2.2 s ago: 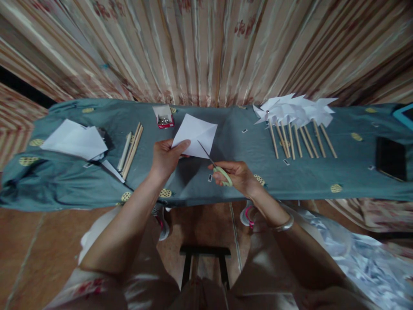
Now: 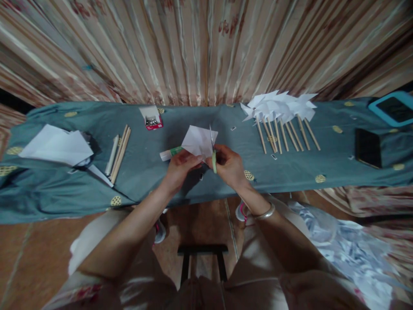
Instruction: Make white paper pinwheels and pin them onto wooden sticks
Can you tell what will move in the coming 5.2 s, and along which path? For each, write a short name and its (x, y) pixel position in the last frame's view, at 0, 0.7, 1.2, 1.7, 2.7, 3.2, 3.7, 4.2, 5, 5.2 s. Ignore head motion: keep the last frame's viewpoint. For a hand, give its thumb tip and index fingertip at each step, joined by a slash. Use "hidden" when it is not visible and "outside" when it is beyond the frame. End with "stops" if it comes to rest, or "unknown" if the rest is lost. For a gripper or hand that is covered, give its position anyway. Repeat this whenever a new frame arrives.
white creased paper square: (199, 142) (187, 141) (170, 130) (175, 132) (175, 134) (176, 132) (180, 135) (182, 137) stops
scissors with light green handles: (214, 152) (209, 155) (198, 173) (197, 171) (197, 169) stops
left hand: (204, 157)/(198, 158) (192, 148)/(188, 147) (178, 136)/(174, 136) (182, 140)/(177, 139) (182, 142)/(178, 141) (183, 144)/(179, 141) (186, 145)/(183, 145) (188, 147)/(185, 148) stops
right hand: (205, 159)/(208, 150) (198, 168)/(203, 158) (191, 187)/(193, 181) (190, 185)/(193, 179) (190, 183)/(193, 178) (190, 183)/(194, 176) stops

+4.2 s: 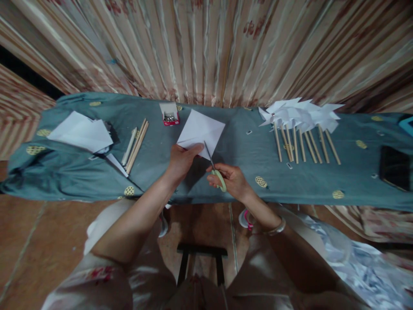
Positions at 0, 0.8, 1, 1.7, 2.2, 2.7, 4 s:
white creased paper square: (201, 134) (202, 136) (202, 136) (202, 136) (200, 135) (191, 124) (231, 154)
scissors with light green handles: (213, 166) (213, 166) (213, 166) (213, 166) (212, 166) (218, 166) (266, 137)
left hand: (206, 145)/(201, 146) (206, 147)/(202, 148) (206, 147)/(201, 148) (205, 147)/(200, 149) (204, 146)/(200, 145) (198, 137)/(191, 135) (223, 160)/(221, 157)
right hand: (205, 180)/(208, 173) (205, 179)/(208, 173) (205, 179)/(209, 173) (205, 180)/(209, 173) (204, 181)/(208, 174) (209, 177)/(212, 171) (249, 145)/(254, 140)

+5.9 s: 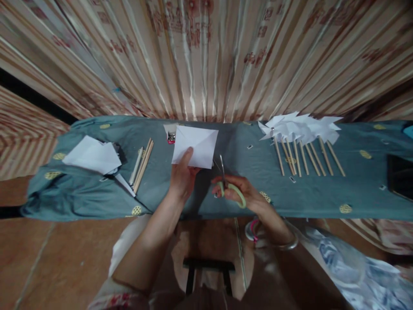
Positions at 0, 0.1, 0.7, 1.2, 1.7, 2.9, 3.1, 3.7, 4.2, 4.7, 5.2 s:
white creased paper square: (195, 146) (196, 147) (206, 152) stops
left hand: (195, 148)/(190, 142) (195, 149)/(190, 143) (203, 154)/(202, 150) (205, 154)/(203, 152) (203, 155)/(203, 152) (203, 155)/(202, 153) (204, 156)/(203, 155) stops
right hand: (222, 194)/(213, 184) (221, 201)/(212, 191) (221, 200)/(214, 193) (219, 199)/(213, 192) (219, 198)/(214, 193) (217, 199)/(215, 193) (216, 198)/(214, 193) stops

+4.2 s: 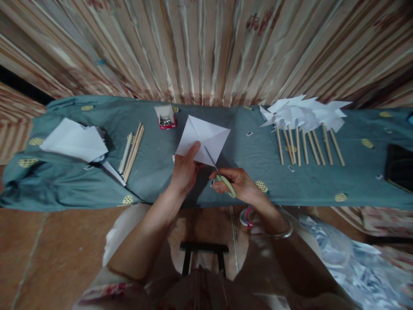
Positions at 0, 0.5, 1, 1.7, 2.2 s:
white creased paper square: (202, 140) (203, 141) (202, 140) (193, 133) (217, 152)
scissors with light green handles: (217, 171) (218, 171) (217, 170) (228, 168) (257, 146)
left hand: (200, 143)/(200, 143) (201, 144)/(200, 143) (201, 143)/(200, 142) (193, 137)/(189, 130) (219, 152)/(215, 150)
right hand: (210, 187)/(211, 180) (209, 186)/(211, 180) (209, 188)/(212, 181) (222, 181)/(221, 178) (240, 152)/(240, 150)

